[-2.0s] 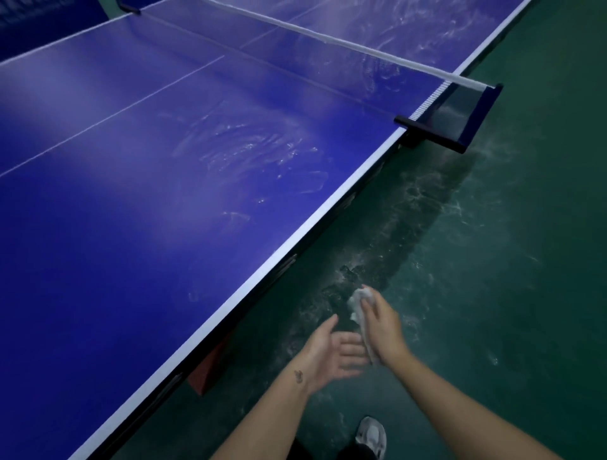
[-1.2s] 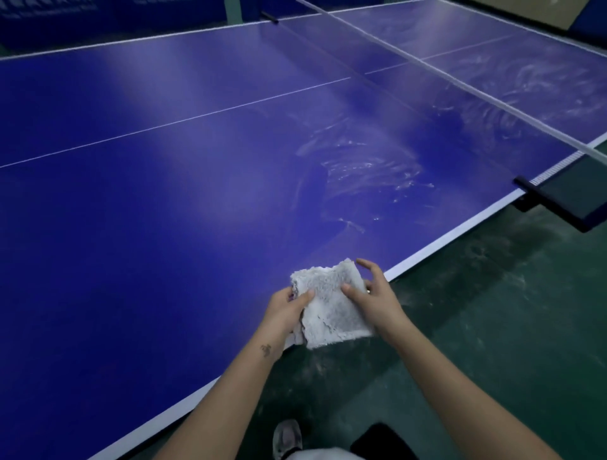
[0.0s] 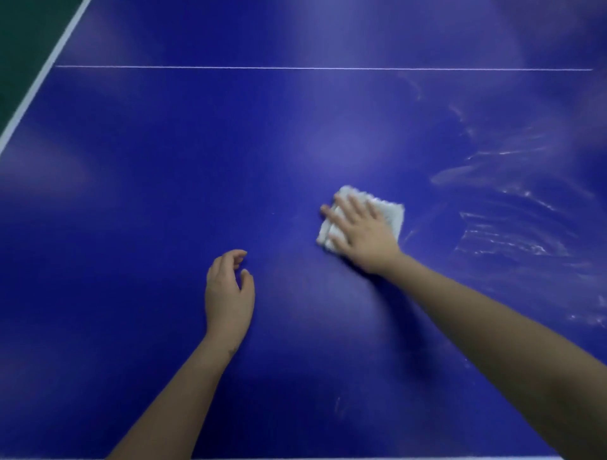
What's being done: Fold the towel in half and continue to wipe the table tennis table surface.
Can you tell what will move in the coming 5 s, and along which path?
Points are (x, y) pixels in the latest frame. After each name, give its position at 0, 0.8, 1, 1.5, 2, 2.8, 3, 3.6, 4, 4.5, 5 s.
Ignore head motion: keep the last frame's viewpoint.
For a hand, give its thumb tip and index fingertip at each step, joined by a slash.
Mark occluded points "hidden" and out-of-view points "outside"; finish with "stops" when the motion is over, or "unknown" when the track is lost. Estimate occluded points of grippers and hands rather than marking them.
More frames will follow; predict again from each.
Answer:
white towel: (361, 221) (401, 137) (362, 183) (445, 98) (471, 90) (509, 154) (460, 184) (486, 279) (303, 417) (448, 408) outside
left hand: (243, 269)/(245, 252) (266, 205)/(267, 189) (296, 188)/(278, 168) (301, 193)/(279, 182) (304, 193)/(280, 179) (298, 193)/(281, 173) (299, 191)/(282, 171) (307, 263)/(309, 240) (280, 311)/(285, 282) (281, 318)/(284, 285) (324, 303)/(325, 283)
right hand: (333, 232)/(326, 205) (371, 133)/(379, 116) (332, 196)/(325, 171) (414, 88)/(443, 71) (438, 80)/(467, 70) (473, 151)/(501, 131) (426, 189)/(444, 162) (456, 267)/(479, 244) (270, 437)/(278, 375) (414, 390)/(446, 363) (575, 371)/outside

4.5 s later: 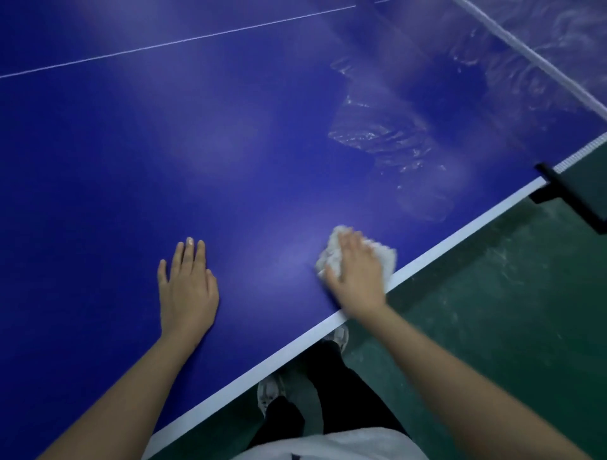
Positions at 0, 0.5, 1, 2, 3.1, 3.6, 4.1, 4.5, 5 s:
white towel: (357, 261) (439, 207) (405, 157) (355, 93) (329, 24) (378, 91) (380, 45) (338, 129) (399, 118)
left hand: (205, 270)/(195, 243) (238, 240)/(231, 224) (309, 158)/(302, 148) (281, 127)/(265, 115) (277, 135)/(261, 125) (271, 141)/(257, 128) (276, 134)/(262, 123) (275, 136)/(260, 125) (277, 131)/(265, 117)
right hand: (330, 262)/(345, 235) (417, 200)/(434, 178) (387, 162)/(379, 146) (343, 99)/(334, 86) (313, 23)/(315, 12) (366, 97)/(356, 89) (366, 39)/(373, 32) (333, 144)/(314, 123) (386, 121)/(382, 109)

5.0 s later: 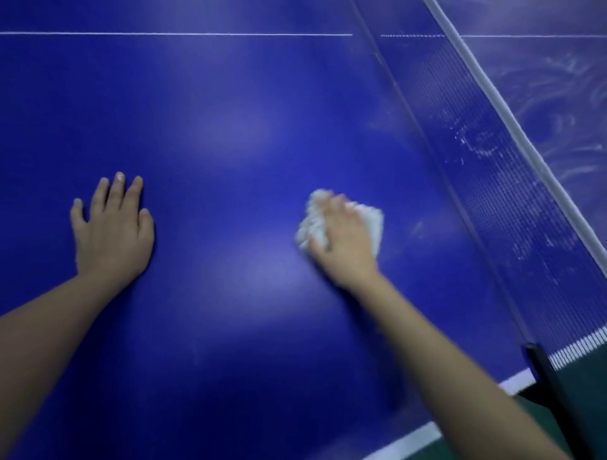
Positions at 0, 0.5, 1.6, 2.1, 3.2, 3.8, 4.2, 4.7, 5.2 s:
white towel: (340, 226) (320, 277) outside (407, 331) (390, 145) (357, 41) (391, 112) (462, 255) (469, 374)
left hand: (140, 208)/(132, 179) (104, 308)/(105, 267) (91, 340)/(87, 296) (216, 298)/(215, 264) (262, 177)/(245, 155) (261, 175)/(244, 158) (261, 174)/(244, 156) (258, 175)/(246, 150) (300, 310)/(287, 274)
right hand: (314, 229)/(322, 203) (287, 274)/(301, 237) outside/(199, 420) (378, 323)/(389, 292) (369, 148)/(373, 119) (340, 35)/(348, 20) (371, 96)/(391, 82) (434, 245)/(459, 222) (439, 363)/(453, 326)

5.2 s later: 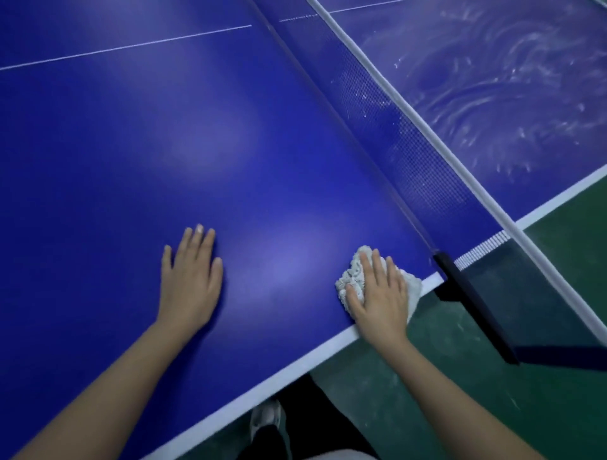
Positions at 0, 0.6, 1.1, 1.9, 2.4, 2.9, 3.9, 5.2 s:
white towel: (377, 286) (370, 414) outside outside outside (481, 196) (391, 139) (410, 11)
left hand: (215, 259)/(206, 235) (314, 384)/(315, 349) (550, 453)/(545, 430) outside (576, 222)/(562, 211) (483, 222)/(453, 222) (414, 159)/(391, 164) (372, 104)/(347, 105)
right hand: (349, 282)/(363, 251) (347, 413)/(341, 382) outside outside outside (478, 212)/(451, 192) (394, 161)/(367, 153) (398, 2)/outside

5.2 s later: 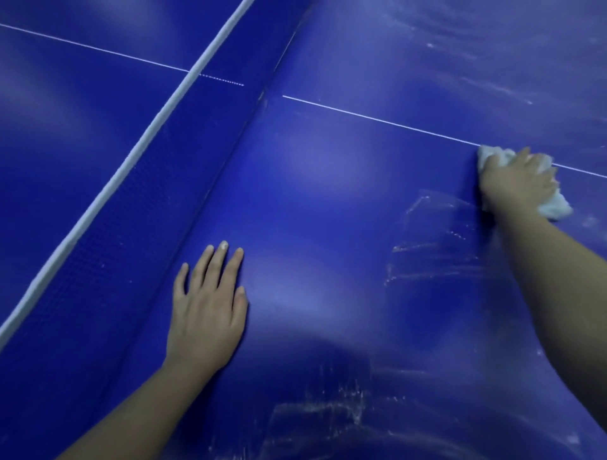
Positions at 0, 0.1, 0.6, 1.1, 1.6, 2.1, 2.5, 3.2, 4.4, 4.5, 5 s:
white towel: (522, 182) (495, 174) (272, 150) (451, 159) outside (357, 245) outside outside outside outside outside
left hand: (238, 287)/(232, 256) (239, 286)/(233, 257) (237, 286)/(233, 260) (239, 284)/(233, 253) (237, 282)/(234, 249) (234, 280)/(231, 244) (237, 282)/(232, 245) (234, 280)/(230, 244) (237, 283)/(233, 249) (237, 284)/(233, 249) (239, 292)/(244, 258)
right hand: (500, 157)/(529, 156) (474, 151)/(501, 147) (245, 162)/(235, 134) (423, 152)/(431, 129) outside (324, 250)/(338, 205) outside outside outside outside outside

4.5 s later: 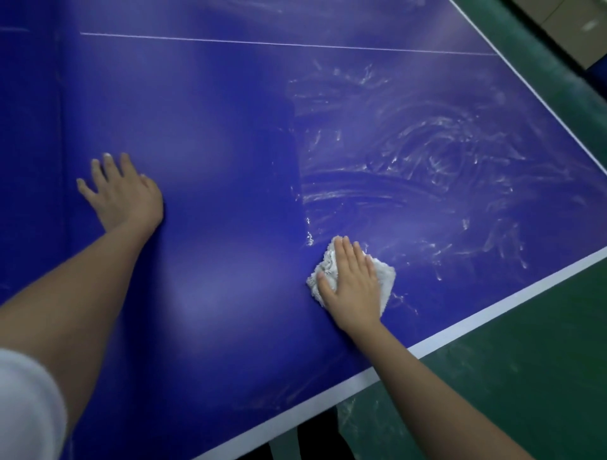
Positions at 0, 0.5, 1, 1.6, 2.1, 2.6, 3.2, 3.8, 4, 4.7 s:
white towel: (351, 278) (329, 279) (305, 269) (305, 202) (323, 109) (324, 73) (271, 65) (326, 174) (345, 158) (248, 114)
left hand: (138, 175)/(118, 156) (144, 180)/(133, 160) (249, 172)/(236, 149) (246, 167)/(232, 157) (246, 165)/(230, 158) (252, 160)/(240, 133) (255, 133)/(250, 118) (248, 161)/(232, 149) (251, 158)/(229, 150) (249, 161)/(229, 155)
right hand: (320, 269)/(339, 237) (295, 276)/(303, 240) (291, 275)/(274, 266) (296, 218)/(274, 203) (303, 97)/(320, 83) (305, 62)/(314, 55) (251, 58)/(254, 45) (312, 190)/(296, 168) (332, 171)/(318, 153) (225, 113)/(230, 86)

